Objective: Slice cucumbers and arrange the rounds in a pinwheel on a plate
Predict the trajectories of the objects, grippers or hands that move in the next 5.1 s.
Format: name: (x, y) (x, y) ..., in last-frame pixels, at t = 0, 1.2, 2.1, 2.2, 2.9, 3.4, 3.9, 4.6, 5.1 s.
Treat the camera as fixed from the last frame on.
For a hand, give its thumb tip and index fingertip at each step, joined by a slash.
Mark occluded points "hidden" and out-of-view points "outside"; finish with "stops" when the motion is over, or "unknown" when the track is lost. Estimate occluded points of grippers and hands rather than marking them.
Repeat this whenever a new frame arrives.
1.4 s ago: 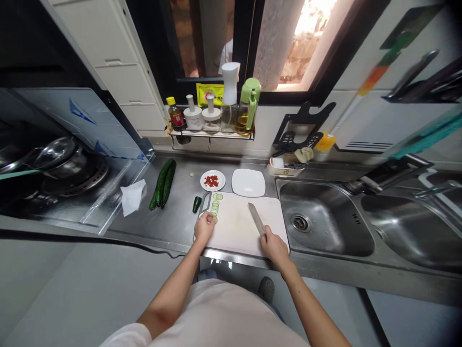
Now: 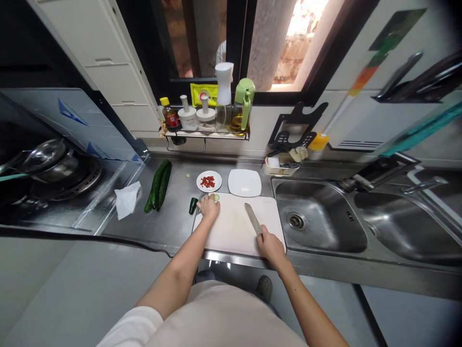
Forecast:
kitchen knife with black handle: (256, 224) (255, 224) (247, 234) stops
cucumber slice: (216, 198) (232, 218) stops
left hand: (217, 201)/(215, 196) (230, 213)/(234, 212) (229, 217)/(229, 214) (229, 217)/(229, 214) stops
right hand: (261, 235)/(261, 231) (261, 237)/(260, 232) (257, 246)/(254, 242) (257, 246)/(254, 243) (257, 250)/(252, 242) (257, 251)/(251, 242) (256, 247)/(249, 239) (255, 247)/(249, 239) (257, 250)/(252, 242)

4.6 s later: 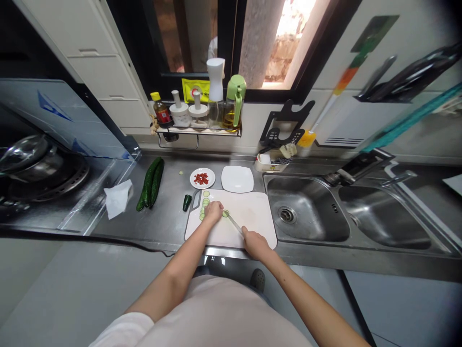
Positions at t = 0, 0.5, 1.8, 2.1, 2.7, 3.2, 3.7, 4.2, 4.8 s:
kitchen knife with black handle: (238, 227) (240, 229) (239, 224) (242, 226) (252, 217) (253, 214) stops
cucumber slice: (225, 213) (225, 213) (225, 213) (225, 213) (225, 213) (226, 213) (219, 219) (203, 219) hidden
left hand: (221, 210)/(222, 209) (221, 209)/(222, 209) (222, 209)/(223, 209) (221, 209)/(223, 209) (221, 209)/(223, 209) (225, 212)/(224, 210) (218, 218)/(217, 219) (201, 219)/(200, 218) (201, 206)/(201, 203)
right hand: (248, 239)/(243, 232) (250, 242)/(245, 236) (252, 233)/(245, 229) (254, 237)/(248, 232) (258, 227)/(257, 224) (257, 224)/(256, 221) stops

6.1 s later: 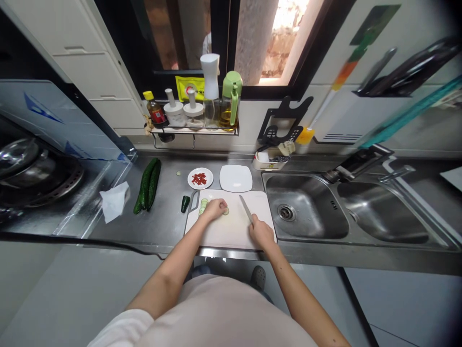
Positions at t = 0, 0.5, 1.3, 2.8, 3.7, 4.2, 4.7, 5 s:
kitchen knife with black handle: (248, 214) (249, 214) (241, 227) (238, 223) stops
right hand: (254, 225)/(253, 220) (254, 224)/(254, 221) (247, 235)/(248, 235) (246, 232)/(245, 230) (246, 233)/(245, 231) (247, 231)/(243, 228) (250, 229)/(245, 226) (251, 232)/(248, 229)

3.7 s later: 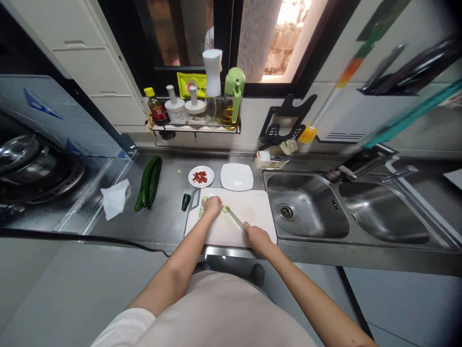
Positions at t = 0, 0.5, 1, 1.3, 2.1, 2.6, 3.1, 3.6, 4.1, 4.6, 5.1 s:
kitchen knife with black handle: (240, 223) (239, 224) (239, 223) (241, 224) (243, 228) (248, 237) (248, 237) (246, 237) (245, 236) (246, 235) (269, 227)
cucumber slice: (226, 208) (226, 208) (226, 208) (226, 208) (226, 208) (227, 209) (222, 209) (204, 222) stops
left hand: (222, 205)/(221, 204) (222, 205)/(221, 204) (222, 205)/(221, 204) (222, 205)/(221, 204) (222, 205)/(221, 204) (224, 208)/(224, 206) (222, 211)/(224, 209) (201, 221)/(202, 219) (196, 223)/(197, 221) (196, 222)/(198, 219) (202, 221)/(203, 220)
right hand: (246, 232)/(245, 230) (247, 229)/(244, 226) (250, 227)/(246, 224) (252, 230)/(248, 228) (251, 231)/(248, 229) (253, 238)/(252, 237) (252, 238)/(252, 238) (252, 238)/(252, 237) (253, 238)/(252, 238) (252, 239)/(252, 238) (263, 221)/(263, 224)

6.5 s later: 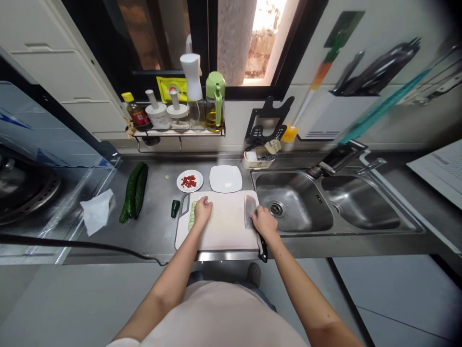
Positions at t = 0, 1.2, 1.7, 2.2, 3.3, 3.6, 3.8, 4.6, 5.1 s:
white square plate: (225, 178) (226, 179) (225, 196) (222, 211) (222, 214) stops
left hand: (210, 203)/(207, 197) (212, 192)/(212, 190) (210, 214)/(209, 211) (208, 228)/(206, 226) (207, 230)/(205, 226) (208, 229)/(205, 226) (202, 231)/(199, 231) (191, 230)/(187, 229) (191, 229)/(189, 230)

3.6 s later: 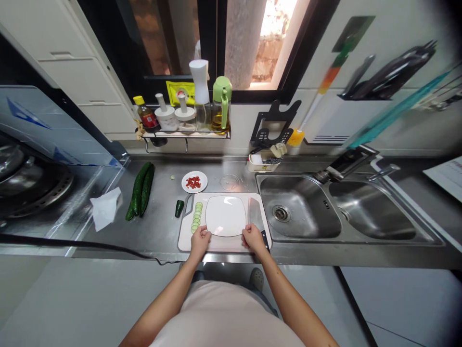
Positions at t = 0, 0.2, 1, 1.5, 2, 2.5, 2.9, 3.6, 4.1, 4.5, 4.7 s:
cucumber slice: (193, 231) (193, 231) (193, 231) (195, 230) (209, 221) (217, 215) (220, 214) (219, 211) (223, 210) (225, 208) (226, 204)
left hand: (211, 231)/(208, 228) (204, 232)/(202, 232) (193, 231)/(189, 230) (194, 230)/(192, 231) (210, 219)/(206, 219) (218, 215)/(212, 213) (217, 210)/(222, 219) (223, 215)/(219, 219) (225, 214)/(221, 215) (226, 208)/(222, 208) (226, 204)/(223, 204)
right hand: (243, 231)/(244, 229) (243, 231)/(244, 229) (234, 229)/(233, 224) (223, 234)/(221, 230) (224, 219)/(221, 215) (223, 213)/(219, 214) (226, 212)/(221, 213) (224, 216)/(222, 217) (227, 216)/(226, 218) (228, 210)/(227, 212) (229, 206)/(227, 207)

